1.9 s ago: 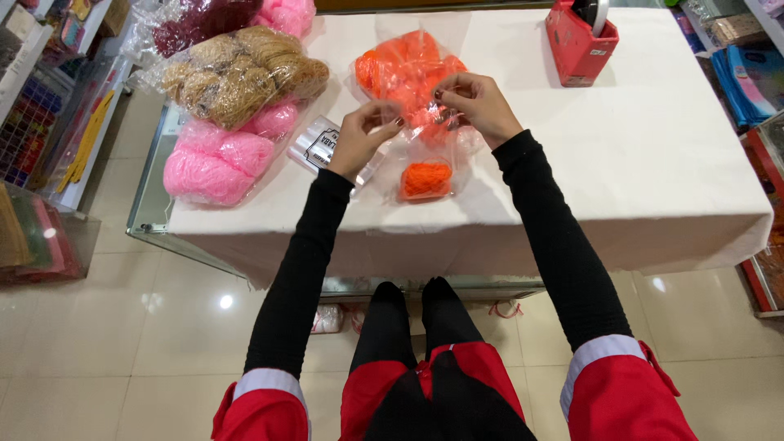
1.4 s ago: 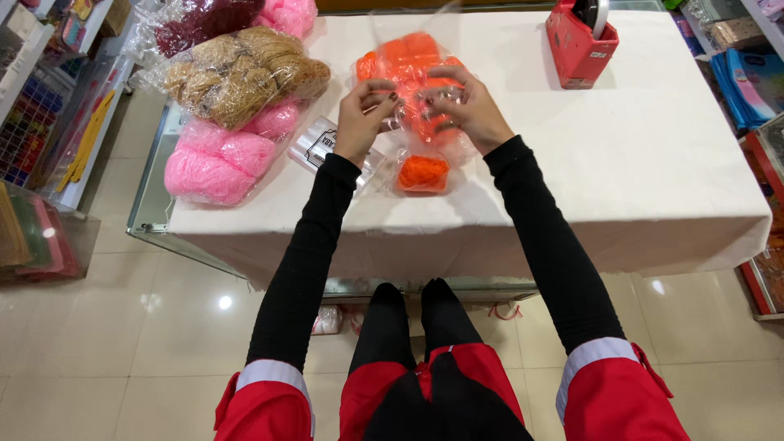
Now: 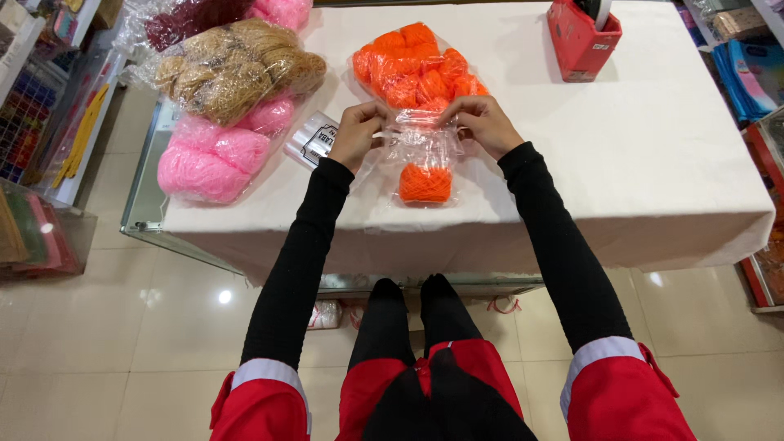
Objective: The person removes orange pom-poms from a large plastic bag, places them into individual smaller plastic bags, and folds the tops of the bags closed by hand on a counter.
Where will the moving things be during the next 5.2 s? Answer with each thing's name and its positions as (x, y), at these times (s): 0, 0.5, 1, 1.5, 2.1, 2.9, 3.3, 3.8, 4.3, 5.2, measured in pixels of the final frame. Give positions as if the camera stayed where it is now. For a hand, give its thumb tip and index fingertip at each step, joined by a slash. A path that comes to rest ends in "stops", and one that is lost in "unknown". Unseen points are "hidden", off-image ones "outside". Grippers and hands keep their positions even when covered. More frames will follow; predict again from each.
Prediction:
left hand: (388, 126)/(394, 122) (411, 148)/(411, 117) (408, 151)/(404, 121) (402, 159)/(394, 142) (408, 150)/(402, 124) (388, 138)/(396, 132) (405, 150)/(393, 130) (409, 146)/(398, 109) (405, 142)/(397, 123) (412, 157)/(404, 129)
right hand: (451, 121)/(438, 119) (437, 145)/(437, 111) (438, 130)/(447, 92) (428, 143)/(447, 87) (433, 145)/(442, 105) (448, 141)/(439, 138) (439, 146)/(439, 137) (432, 160)/(426, 129) (433, 154)/(429, 117) (423, 148)/(422, 114)

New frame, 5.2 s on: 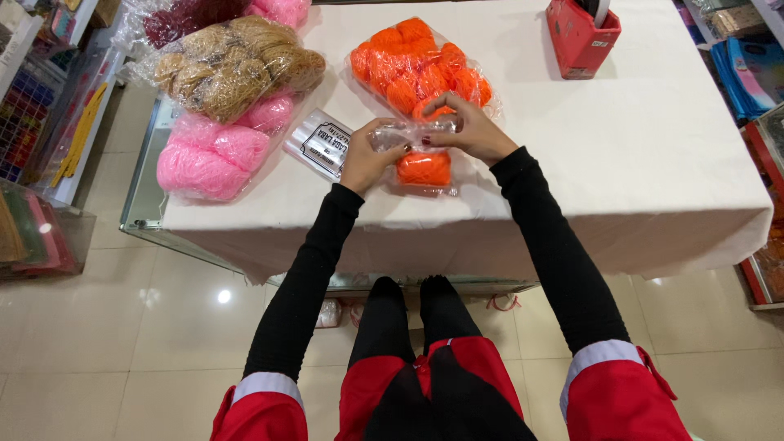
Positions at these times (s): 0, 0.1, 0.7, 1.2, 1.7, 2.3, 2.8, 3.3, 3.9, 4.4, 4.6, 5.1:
small clear bag with one orange yarn ball: (424, 164) (423, 160) (417, 171) (408, 166) (419, 178) (411, 164) (406, 168) (408, 171) (404, 158) (408, 163) (410, 163) (422, 179)
left hand: (412, 152)/(404, 124) (412, 151)/(399, 123) (406, 155)/(400, 119) (398, 150)/(385, 115) (418, 155)/(398, 120) (408, 142)/(395, 120) (417, 143)/(410, 123) (432, 155)/(420, 127) (416, 134)/(402, 109) (405, 139)/(397, 128) (405, 137)/(407, 133) (405, 158)/(407, 142)
right hand: (424, 143)/(422, 109) (426, 148)/(430, 109) (443, 145)/(436, 128) (444, 151)/(441, 129) (422, 145)/(414, 136) (414, 125)/(419, 119) (420, 128)/(417, 120) (409, 134)/(417, 131) (430, 121)/(431, 100) (431, 138)/(431, 119) (436, 141)/(432, 130) (435, 151)/(440, 148)

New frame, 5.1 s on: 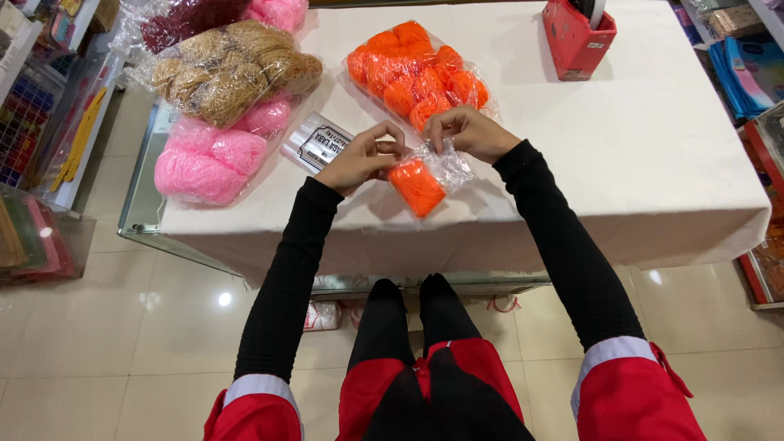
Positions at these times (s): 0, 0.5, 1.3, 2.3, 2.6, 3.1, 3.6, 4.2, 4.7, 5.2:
small clear bag with one orange yarn ball: (419, 183) (418, 188) (420, 167) (417, 161) (420, 162) (429, 161) (422, 154) (422, 171) (424, 165) (426, 161)
left hand: (402, 162)/(404, 147) (419, 163)/(414, 135) (407, 144)/(403, 123) (400, 145)/(398, 141) (403, 152)/(403, 151) (397, 146)/(417, 130) (405, 138)/(397, 120) (414, 148)/(395, 117) (404, 160)/(388, 138) (403, 169)/(400, 165)
right hand: (432, 154)/(436, 152) (429, 154)/(414, 146) (398, 125)/(402, 119) (438, 128)/(427, 136) (418, 142)/(426, 139) (421, 141)/(421, 125) (431, 130)/(427, 119) (412, 159)/(400, 130) (414, 143)/(414, 135) (415, 138)/(418, 133)

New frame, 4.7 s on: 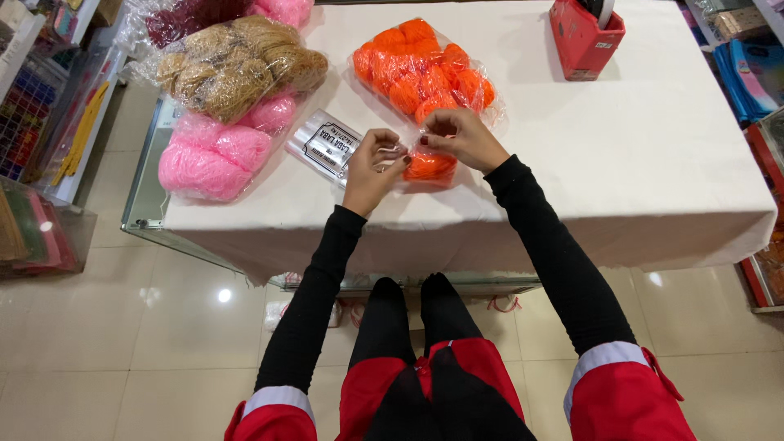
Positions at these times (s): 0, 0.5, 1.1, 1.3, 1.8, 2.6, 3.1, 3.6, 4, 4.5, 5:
left hand: (411, 158)/(395, 136) (410, 168)/(406, 163) (404, 168)/(407, 166) (405, 174)/(411, 166) (414, 163)/(410, 160) (397, 150)/(397, 143) (400, 162)/(404, 148) (398, 167)/(407, 172) (403, 160)/(406, 148) (407, 158)/(414, 156) (407, 156)/(412, 139)
right hand: (420, 142)/(420, 134) (421, 137)/(425, 132) (416, 148)/(419, 144) (419, 149)/(423, 146) (413, 151)/(417, 146) (435, 168)/(428, 142) (438, 159)/(435, 134) (435, 154)/(436, 150) (429, 155)/(429, 145) (432, 157)/(424, 154) (443, 146)/(435, 137)

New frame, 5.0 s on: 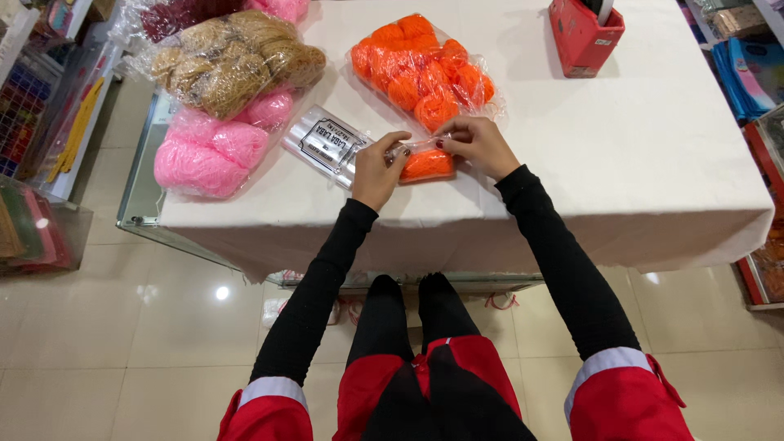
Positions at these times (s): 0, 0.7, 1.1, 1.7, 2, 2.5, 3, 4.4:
small clear bag with one orange yarn ball: (426, 164) (421, 129) (414, 123) (418, 123) (417, 127) (423, 137) (424, 139) (427, 144)
red tape dispenser: (586, 32) (586, 32) (586, 32) (586, 32) (586, 32) (586, 32) (592, 40) (597, 77)
left hand: (405, 153)/(410, 136) (409, 147)/(391, 129) (416, 147)/(418, 135) (430, 159)/(420, 133) (428, 163)/(415, 140) (424, 170)/(420, 149) stops
right hand: (442, 143)/(434, 133) (418, 164)/(425, 159) (426, 150)/(434, 144) (431, 149)/(443, 138) (438, 150)/(441, 143) (590, 31)/(647, 1) (593, 68)/(629, 62) (695, 29)/(723, 9)

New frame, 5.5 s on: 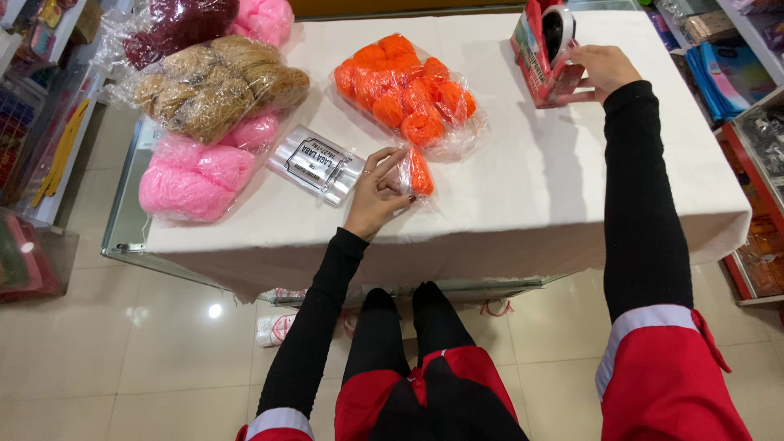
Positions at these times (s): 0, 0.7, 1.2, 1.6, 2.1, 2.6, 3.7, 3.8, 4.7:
small clear bag with one orange yarn ball: (416, 174) (419, 171) (418, 175) (423, 207) (417, 191) (417, 186) (416, 190) (414, 191) (404, 172)
left hand: (417, 198)/(407, 149) (418, 194)/(409, 149) (419, 197)/(410, 155) (405, 218)/(427, 176) (402, 182)/(406, 156) (405, 171)/(408, 163) (394, 188)/(391, 162) (392, 177)/(389, 150) (410, 152)/(386, 139)
right hand: (569, 53)/(559, 59) (570, 77)/(568, 85) (559, 99)/(566, 112) (430, 185)/(440, 121) (425, 172)/(442, 126) (429, 168)/(447, 117) (422, 182)/(412, 129) (423, 181)/(409, 129) (415, 166)/(430, 133)

